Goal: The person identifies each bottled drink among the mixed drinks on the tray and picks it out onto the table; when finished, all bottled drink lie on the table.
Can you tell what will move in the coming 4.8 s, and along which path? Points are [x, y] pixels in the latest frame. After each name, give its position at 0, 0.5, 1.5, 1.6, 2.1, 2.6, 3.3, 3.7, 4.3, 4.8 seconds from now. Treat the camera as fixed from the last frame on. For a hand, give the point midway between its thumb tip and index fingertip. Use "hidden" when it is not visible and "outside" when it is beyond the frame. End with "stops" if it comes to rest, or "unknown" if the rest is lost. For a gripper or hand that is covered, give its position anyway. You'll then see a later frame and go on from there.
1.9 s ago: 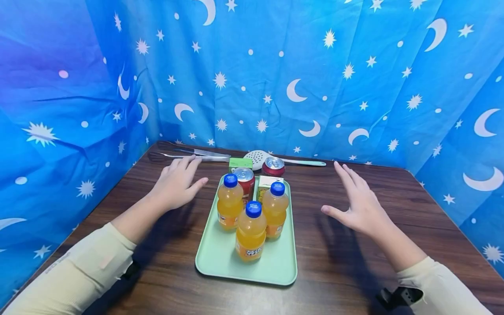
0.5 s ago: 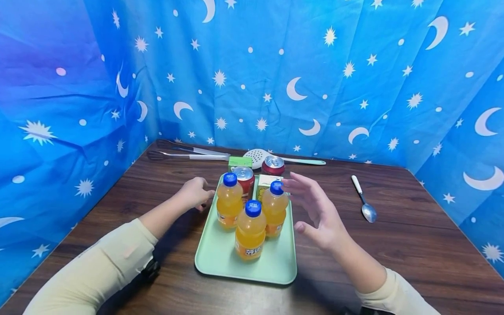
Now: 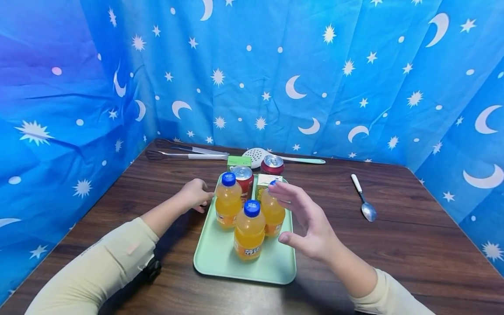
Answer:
orange soda bottle with blue cap: [250, 232] [250, 232] [250, 232] [250, 232] [250, 232] [251, 233] [256, 235] [261, 240] [270, 245] [281, 245]
left hand: [215, 191] [217, 196] [218, 203] stops
right hand: [280, 207] [265, 212] [253, 219] [251, 220] [251, 222] [252, 222] [257, 223] [263, 229] [273, 233] [285, 234]

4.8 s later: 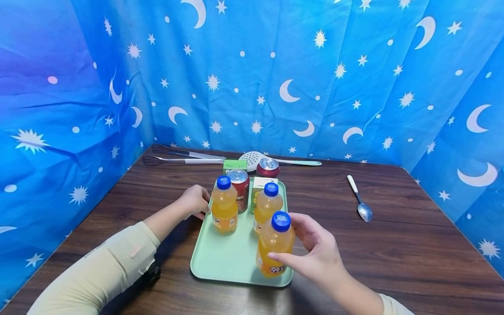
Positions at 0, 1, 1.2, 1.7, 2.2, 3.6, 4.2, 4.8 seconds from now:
orange soda bottle with blue cap: [276, 245] [301, 243] [304, 242] [311, 235] [313, 224] [312, 198] [311, 185] [310, 179]
right hand: [279, 234] [307, 234] [310, 233] [318, 226] [320, 214] [319, 185] [317, 173] [316, 168]

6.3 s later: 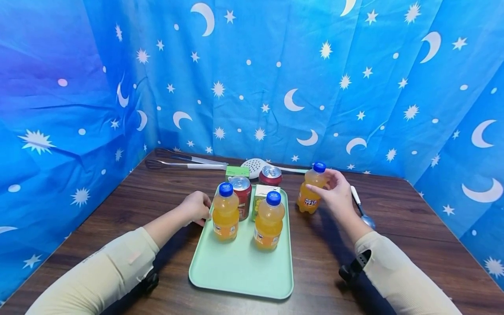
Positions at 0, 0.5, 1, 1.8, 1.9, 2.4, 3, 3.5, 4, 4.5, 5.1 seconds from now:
right hand: [319, 177] [320, 178] [325, 182] [335, 194] [335, 194] [336, 199] [335, 201] [329, 204] [319, 206] [307, 209] [292, 213]

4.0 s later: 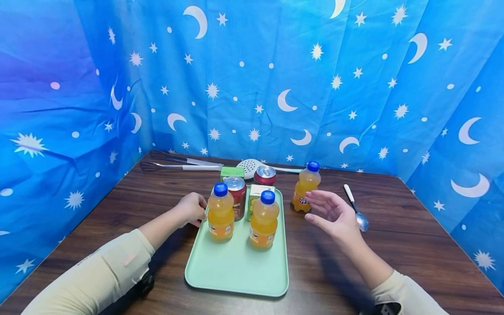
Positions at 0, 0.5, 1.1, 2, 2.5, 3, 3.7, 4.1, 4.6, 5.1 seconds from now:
orange soda bottle with blue cap: [264, 220] [264, 220] [264, 220] [264, 220] [264, 220] [264, 220] [266, 218] [269, 218] [277, 217] [289, 217]
right hand: [313, 204] [301, 207] [286, 211] [274, 212] [269, 210] [269, 210] [271, 209] [275, 209] [284, 208] [296, 207]

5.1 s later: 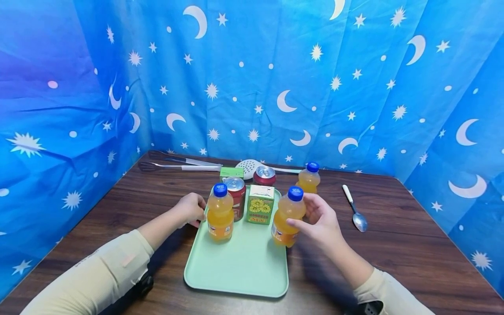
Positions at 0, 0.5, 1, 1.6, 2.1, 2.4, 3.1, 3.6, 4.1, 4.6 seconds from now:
orange soda bottle with blue cap: [288, 217] [302, 216] [310, 217] [315, 219] stops
right hand: [296, 207] [309, 207] [318, 207] [323, 209] [323, 209] [324, 208] [327, 211] [339, 218] [344, 228] [338, 235]

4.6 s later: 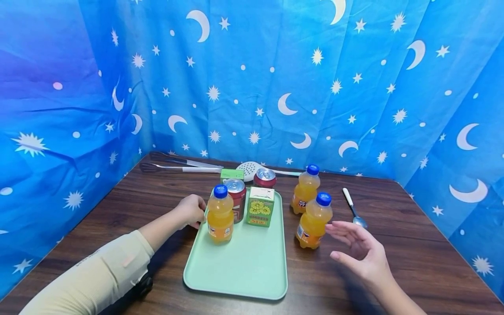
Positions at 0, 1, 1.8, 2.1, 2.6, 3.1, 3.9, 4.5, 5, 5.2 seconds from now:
right hand: [337, 238] [309, 236] [286, 228] [277, 225] [262, 219] [248, 216] [235, 206] [226, 203] stops

